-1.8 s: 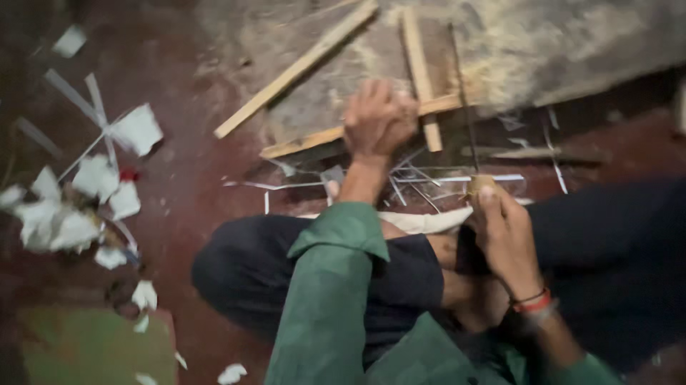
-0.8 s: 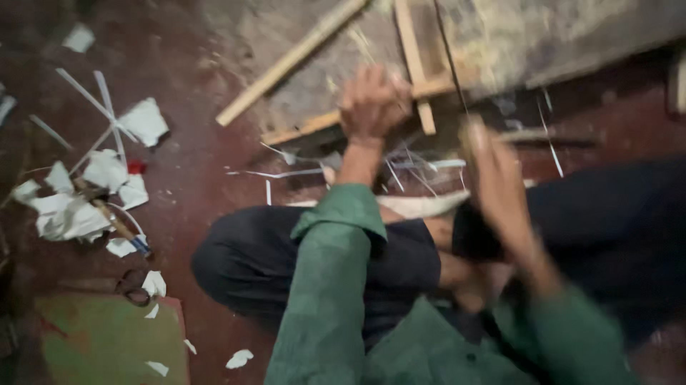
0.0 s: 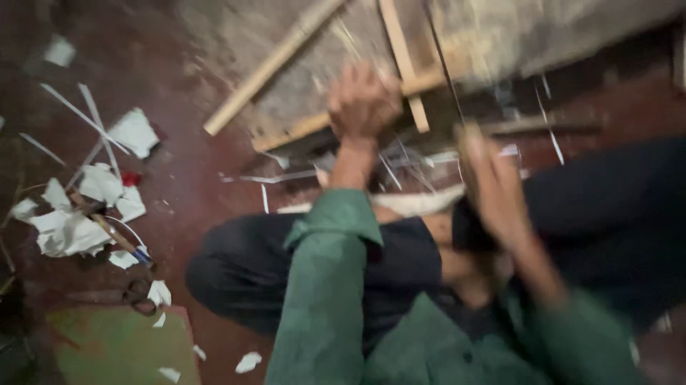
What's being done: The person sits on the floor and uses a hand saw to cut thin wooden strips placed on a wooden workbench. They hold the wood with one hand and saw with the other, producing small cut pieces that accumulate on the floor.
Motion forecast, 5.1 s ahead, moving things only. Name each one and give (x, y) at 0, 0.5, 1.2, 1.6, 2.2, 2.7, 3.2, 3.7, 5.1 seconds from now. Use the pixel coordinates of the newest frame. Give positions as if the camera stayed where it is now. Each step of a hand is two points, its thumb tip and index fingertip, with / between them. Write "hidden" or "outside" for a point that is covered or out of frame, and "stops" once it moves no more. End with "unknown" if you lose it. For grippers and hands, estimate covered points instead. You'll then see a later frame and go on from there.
hand saw with wrapped handle: (454, 98) (438, 59) (456, 97) (466, 127) (462, 122) (447, 82) (443, 79) (472, 121) (543, 112)
left hand: (386, 70)/(374, 75) (390, 86)/(376, 89) (391, 77)/(379, 86) (374, 62)/(366, 62) (377, 58)/(364, 62) (387, 76)/(377, 85) (385, 86)/(373, 91) (382, 59)/(369, 48) (390, 73)/(376, 76)
right hand: (475, 132)/(462, 124) (463, 110)/(452, 128) (477, 135)/(464, 145) (475, 125)/(457, 120) (471, 141)/(450, 154) (474, 140)/(459, 128) (464, 129)/(457, 139) (481, 140)/(464, 132) (546, 162)/(516, 165)

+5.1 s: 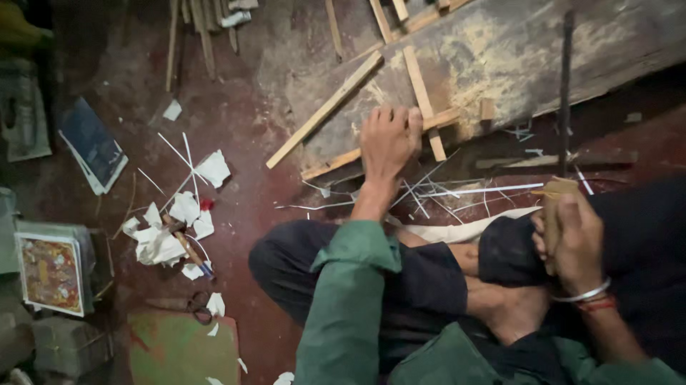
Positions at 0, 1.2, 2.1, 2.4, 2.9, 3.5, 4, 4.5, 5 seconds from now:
hand saw with wrapped handle: (564, 150) outside outside outside outside (519, 173) (530, 218) (545, 201) (498, 159)
long wooden strip: hidden outside outside outside outside (533, 69) (642, 61) outside (497, 112)
left hand: (418, 116)/(407, 119) (249, 205)/(230, 190) (230, 209)/(227, 207) (227, 214)/(224, 211) (235, 217)/(232, 210) (462, 313)/(475, 293) (427, 322)/(446, 298) (382, 274)/(395, 259) (357, 158)/(360, 150)
right hand: (568, 195)/(542, 199) outside outside outside (672, 85)/(675, 77) (472, 219)/(484, 194) (494, 240)/(482, 226) (484, 236)/(489, 224) (485, 187)/(477, 173)

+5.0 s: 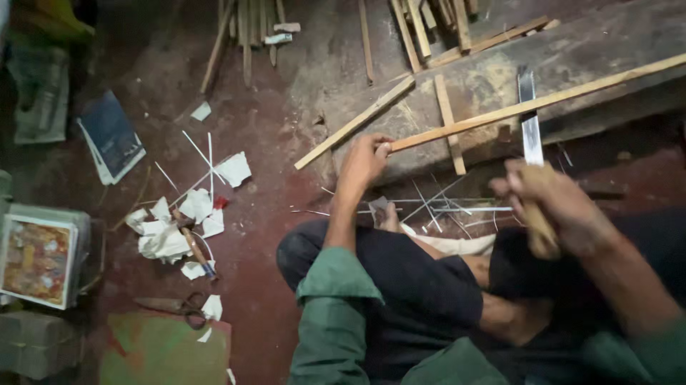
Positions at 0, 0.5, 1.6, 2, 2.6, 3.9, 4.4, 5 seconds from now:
hand saw with wrapped handle: (533, 155) (529, 184) (609, 133) (628, 80) (589, 144) (560, 150) stops
long wooden strip: (547, 101) (563, 66) (565, 73) (478, 106) stops
pale medium-length wooden strip: (355, 123) (355, 123) (355, 123) (368, 102) (491, 126) (469, 122) (468, 120) (475, 121)
left hand: (391, 145)/(394, 139) (398, 117)/(394, 104) (390, 133)/(387, 124) (368, 109)/(364, 92) (475, 146)/(488, 113) (455, 128)/(458, 104) (455, 124)/(460, 100) (386, 146)/(363, 148)
right hand: (519, 180)/(508, 169) (515, 229)/(523, 223) (560, 176)/(574, 173) (606, 104)/(624, 87) (583, 113)/(582, 100) (545, 119)/(546, 120) (544, 117)/(546, 118) (545, 115)/(546, 114)

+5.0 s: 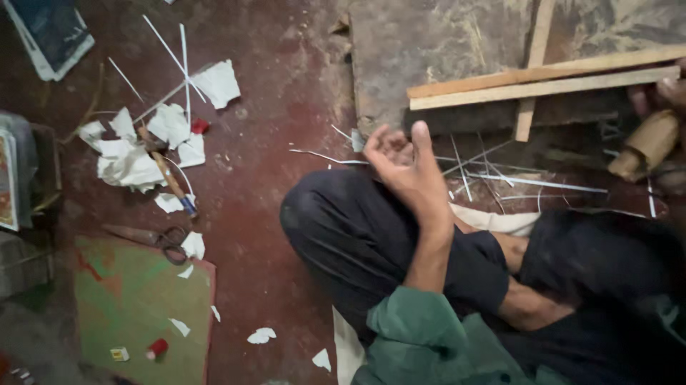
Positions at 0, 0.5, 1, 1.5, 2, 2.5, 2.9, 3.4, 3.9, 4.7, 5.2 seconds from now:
hand saw with wrapped handle: (652, 139) (643, 136) (643, 139) (646, 129) outside outside (646, 39) (660, 33) (661, 37) (547, 74) (548, 59)
long wooden strip: (563, 70) (564, 67) (562, 66) (566, 66) (645, 60) (643, 58) (608, 60) (576, 65) (583, 64) (639, 60) (613, 71)
pale medium-length wooden strip: (547, 89) (540, 86) (541, 85) (537, 85) (529, 91) (527, 92) (519, 87) (531, 85) (527, 85) (446, 108) (444, 119)
left hand: (425, 115)/(391, 112) (432, 97)/(393, 86) (425, 93)/(401, 80) (419, 99)/(397, 86) (416, 100)/(393, 84) (417, 102)/(394, 86) (418, 96)/(393, 84) (418, 101)/(398, 82) (410, 103)/(397, 82) (516, 109)/(535, 73) (524, 110)/(538, 76)
right hand: (648, 91)/(645, 89) (644, 95)/(640, 93) (650, 91)/(648, 87) (669, 71)/(674, 56) (671, 77)/outside outside (630, 93)/(654, 39) (617, 76)/(630, 29) (642, 73)/(649, 37) (567, 94)/(555, 64) (539, 123)/(570, 59)

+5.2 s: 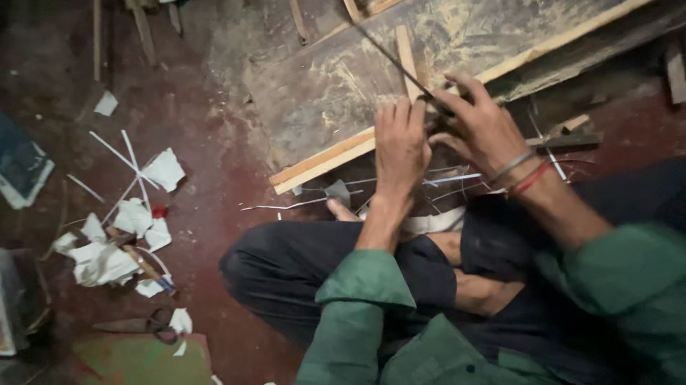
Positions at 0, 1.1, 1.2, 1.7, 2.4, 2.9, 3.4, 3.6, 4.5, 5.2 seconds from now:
hand saw with wrapped handle: (418, 86) (439, 95) (438, 95) (438, 94) (550, 174) (452, 94) (439, 91) (438, 90) (444, 104) (536, 112)
long wooden strip: (477, 79) (455, 79) (452, 81) (450, 85) (462, 83) (461, 85) (448, 85) (446, 85) (451, 83) (469, 88)
pale medium-length wooden strip: (359, 150) (351, 139) (350, 140) (349, 141) (351, 140) (352, 144) (350, 141) (349, 141) (349, 140) (350, 150)
left hand: (421, 126)/(419, 98) (409, 123)/(414, 88) (410, 120)/(414, 88) (410, 120)/(414, 89) (417, 120)/(418, 92) (412, 121)/(417, 88) (411, 120)/(416, 88) (411, 119)/(414, 86) (410, 117)/(416, 85) (408, 131)/(415, 95)
right hand: (433, 135)/(432, 82) (445, 123)/(453, 119) (443, 123)/(453, 119) (442, 124)/(452, 120) (517, 228)/(544, 196) (455, 128)/(472, 122) (442, 120)/(456, 112) (439, 120)/(452, 113) (448, 146)/(458, 137) (510, 151)/(524, 137)

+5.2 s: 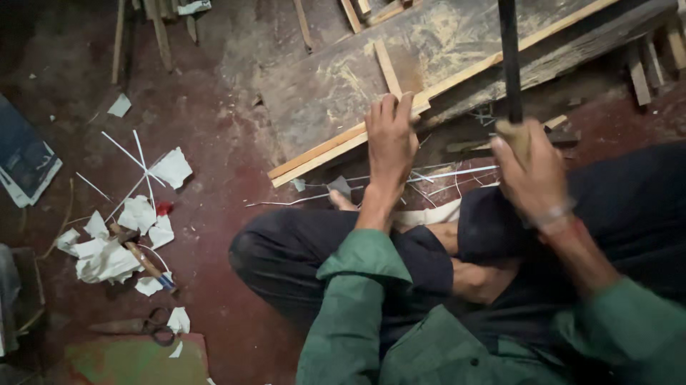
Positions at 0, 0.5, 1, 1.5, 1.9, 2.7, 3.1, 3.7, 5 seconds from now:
hand saw with wrapped handle: (514, 102) (448, 105) (451, 105) (502, 112) (521, 121) (438, 89) (438, 89) (439, 92) (434, 89)
long wooden strip: (456, 79) (460, 69) (457, 66) (452, 68) (452, 68) (448, 72) stops
pale medium-length wooden strip: (352, 143) (355, 136) (356, 131) (256, 28) (296, 108) (298, 101) stops
short flat wooden slat: (394, 91) (399, 86) (404, 80) stops
left hand: (404, 126)/(409, 92) (412, 115)/(413, 87) (408, 107)/(411, 90) (268, 37)/(251, 24) (332, 45)/(324, 43) (420, 97)/(408, 82) (423, 100)/(409, 82) (421, 96)/(415, 84) (421, 96)/(414, 87)
right hand: (494, 137)/(506, 125) (418, 145)/(436, 130) (422, 144)/(442, 132) (464, 149)/(485, 142) (480, 158)/(500, 148) (446, 118)/(452, 106) (444, 118)/(449, 110) (459, 120)/(444, 114) (452, 120)/(449, 109)

